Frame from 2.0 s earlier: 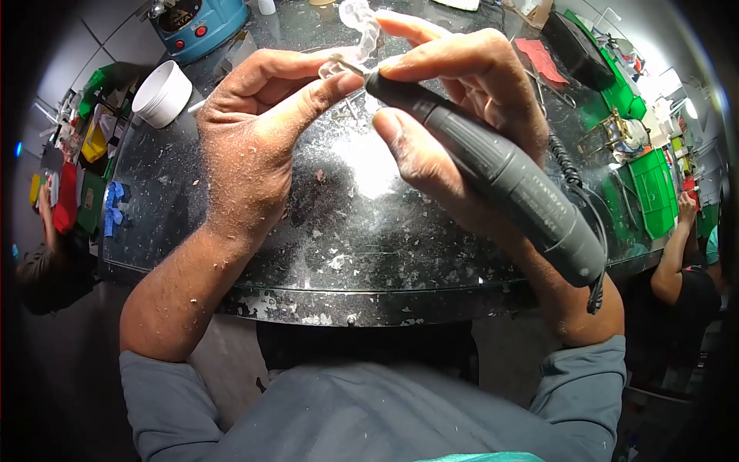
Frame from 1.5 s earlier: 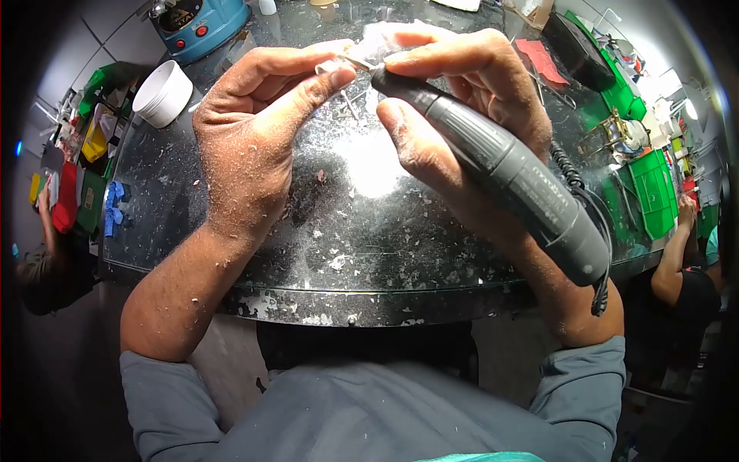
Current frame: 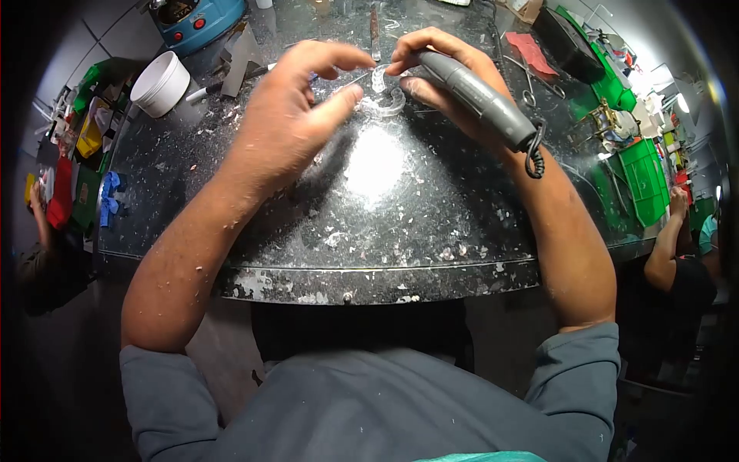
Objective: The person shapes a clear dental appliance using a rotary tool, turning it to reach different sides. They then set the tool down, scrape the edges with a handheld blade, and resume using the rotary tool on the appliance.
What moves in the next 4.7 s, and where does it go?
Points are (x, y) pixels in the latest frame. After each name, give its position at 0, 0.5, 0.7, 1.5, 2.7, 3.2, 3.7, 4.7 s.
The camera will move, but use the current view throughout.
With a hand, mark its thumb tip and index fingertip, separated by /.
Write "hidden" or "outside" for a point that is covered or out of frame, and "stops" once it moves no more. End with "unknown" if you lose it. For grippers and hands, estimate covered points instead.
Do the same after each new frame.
clear dental appliance: (383, 92) (373, 59) (366, 55) (356, 61) (353, 56) (358, 57) (365, 55) (336, 62)
gray corded rotary tool: (476, 98) (499, 86) (494, 73) (469, 118) (460, 132) (465, 134) (489, 109) (486, 136)
left hand: (361, 94)/(366, 65) (352, 59)/(368, 62) (335, 54)/(368, 58) (321, 59)/(354, 62) (310, 58)/(349, 59) (313, 56)/(355, 57) (314, 54)/(353, 60) (346, 54)/(353, 42)
right hand: (408, 79)/(401, 53) (391, 57)/(400, 26) (396, 38)/(403, 14) (383, 92)/(397, 50) (379, 96)/(390, 50) (374, 94)/(397, 53) (405, 55)/(423, 14) (391, 70)/(398, 30)

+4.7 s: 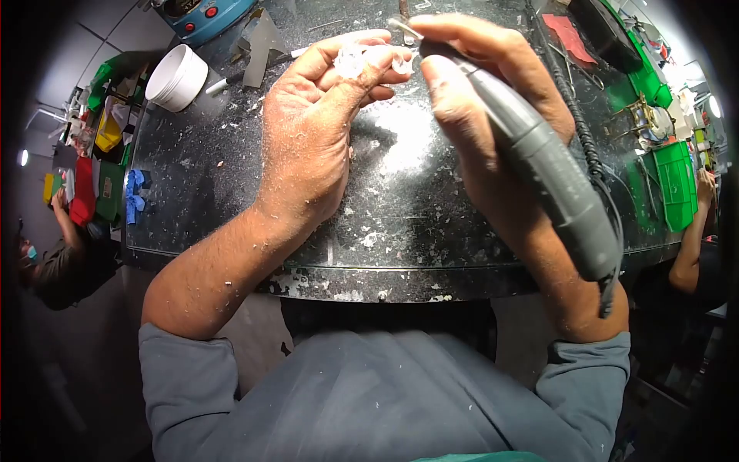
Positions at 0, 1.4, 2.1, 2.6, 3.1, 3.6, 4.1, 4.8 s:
clear dental appliance: (367, 59) (355, 54) (352, 57) (352, 52) (356, 56) (354, 55) (350, 62) (349, 63)
gray corded rotary tool: (531, 156) (483, 171) (484, 168) (485, 168) (495, 176) (492, 176) stops
left hand: (378, 51)/(385, 34) (375, 57)/(371, 39) (374, 60)/(380, 33) (375, 58)/(383, 27) (379, 62)/(380, 26) (372, 60)/(372, 26) (370, 59)/(371, 39) (370, 61)/(374, 41)
right hand: (431, 73)/(438, 27) (387, 105)/(415, 49) (385, 108)/(406, 45) (385, 118)/(415, 49) (395, 125)/(422, 55) (382, 127)/(405, 65) (383, 120)/(411, 65) (390, 121)/(412, 56)

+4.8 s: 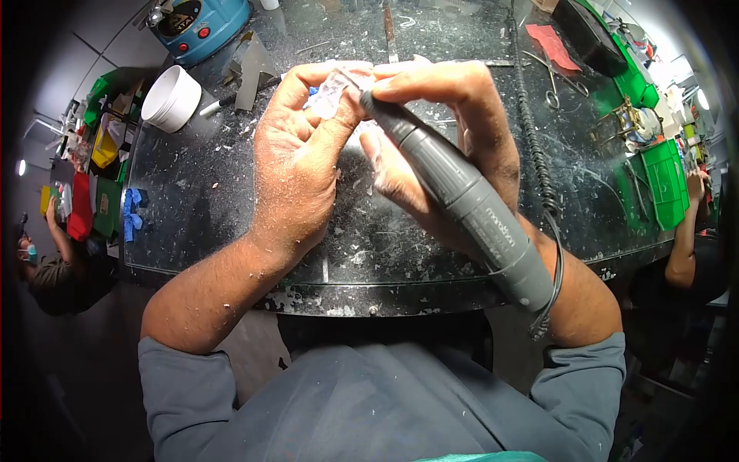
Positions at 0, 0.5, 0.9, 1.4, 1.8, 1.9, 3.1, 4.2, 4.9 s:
clear dental appliance: (333, 91) (337, 88) (332, 90) (331, 92) (334, 92) (332, 93) (347, 80) (342, 85) (343, 87)
gray corded rotary tool: (464, 196) (474, 199) (467, 198) (463, 199) (465, 195) (463, 194) (481, 197) (473, 203) (472, 203)
left hand: (352, 89)/(356, 68) (354, 84)/(355, 62) (349, 90)/(352, 70) (349, 87)/(355, 71) (352, 92)/(356, 69) (353, 95)/(357, 71) (361, 95)/(368, 51) (349, 97)/(369, 55) (358, 97)/(366, 60)
right hand: (372, 147)/(388, 86) (370, 159)/(395, 99) (372, 153)/(385, 95) (377, 151)/(389, 88) (371, 149)/(391, 90) (369, 152)/(379, 89) (384, 157)/(402, 93) (375, 159)/(385, 105) (372, 161)/(386, 105)

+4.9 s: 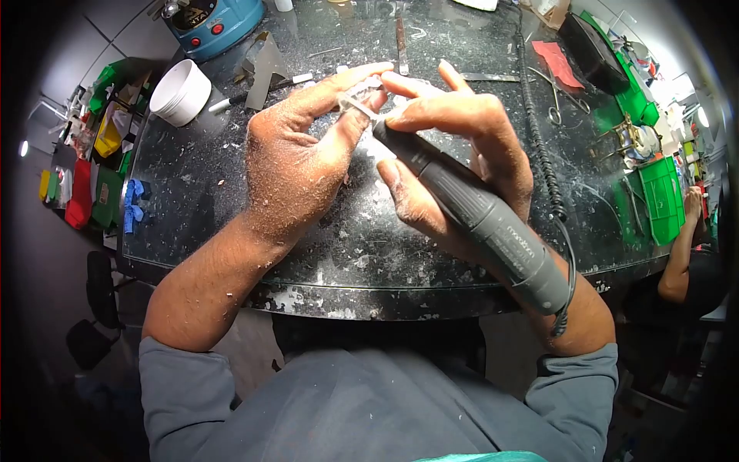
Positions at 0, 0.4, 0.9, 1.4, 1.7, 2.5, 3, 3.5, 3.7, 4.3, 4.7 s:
clear dental appliance: (360, 94) (361, 98) (356, 105) (361, 109) (357, 108) (358, 109) (355, 108) (358, 110) (358, 109) (354, 99) (353, 99)
left hand: (373, 105)/(383, 69) (379, 106)/(387, 81) (375, 110)/(384, 92) (376, 109)/(382, 95) (379, 105)/(380, 91) (377, 112)/(384, 95) (372, 114)/(382, 91) (381, 115)/(385, 88) (378, 111)/(385, 79) (374, 110)/(383, 70) (375, 107)/(383, 69)
right hand: (385, 167)/(406, 114) (384, 177)/(399, 120) (384, 170)/(402, 113) (394, 168)/(410, 112) (396, 169)/(413, 115) (395, 172)/(413, 118) (395, 171)/(409, 114) (397, 167)/(410, 112) (399, 172)/(410, 117) (399, 173)/(413, 113) (388, 174)/(406, 120)

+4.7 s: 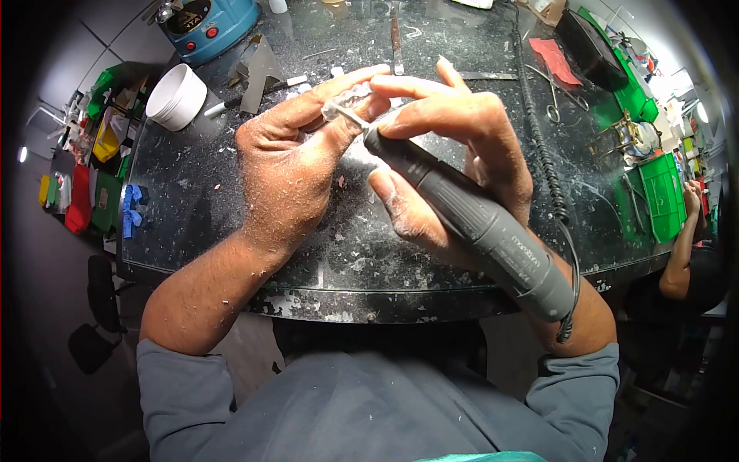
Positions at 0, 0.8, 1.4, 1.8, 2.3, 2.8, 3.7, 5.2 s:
clear dental appliance: (345, 102) (344, 101) (370, 93) (405, 78) (385, 100) (384, 78) (388, 96) (388, 92)
gray corded rotary tool: (477, 218) (482, 230) (509, 167) (537, 138) (524, 152) (513, 169) (495, 178) (494, 188)
left hand: (367, 109)/(375, 70) (362, 112)/(374, 69) (363, 98)/(395, 89) (355, 91)/(398, 87) (346, 85)/(385, 91) (337, 79)/(382, 79) (352, 91)/(386, 77) (358, 96)/(377, 71)
right hand: (381, 177)/(397, 122) (387, 180)/(403, 128) (407, 119)/(425, 67) (448, 75)/(452, 43) (425, 96)/(435, 61) (432, 109)/(452, 62) (410, 126)/(432, 75) (395, 150)/(424, 82)

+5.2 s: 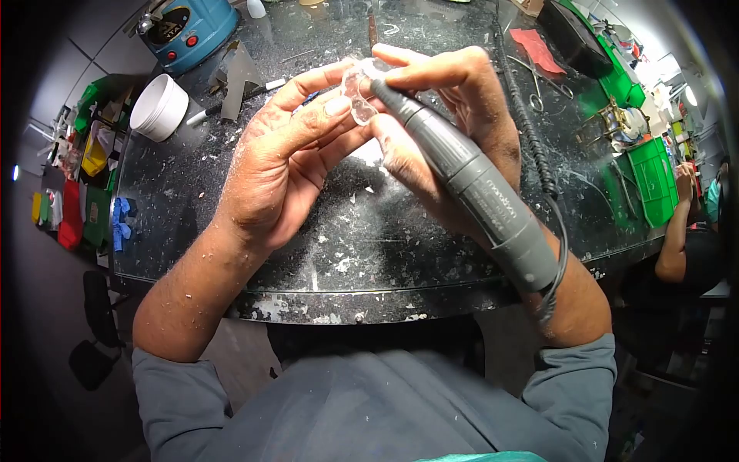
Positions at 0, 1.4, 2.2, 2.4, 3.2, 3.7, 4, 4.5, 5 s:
gray corded rotary tool: (471, 179) (480, 183) (476, 181) (477, 181) (481, 186) (471, 186) (477, 182) (483, 184) (487, 186)
left hand: (329, 95)/(349, 69) (339, 98)/(351, 56) (323, 93)/(357, 70) (324, 92)/(357, 70) (320, 92)/(354, 70) (325, 93)/(352, 70) (333, 98)/(353, 62) (336, 102)/(346, 56) (333, 98)/(343, 52)
right hand: (367, 147)/(392, 76) (390, 138)/(401, 77) (372, 141)/(404, 80) (373, 141)/(403, 81) (383, 145)/(390, 89) (365, 158)/(393, 93) (370, 141)/(400, 84) (379, 150)/(411, 84) (400, 136)/(405, 83)

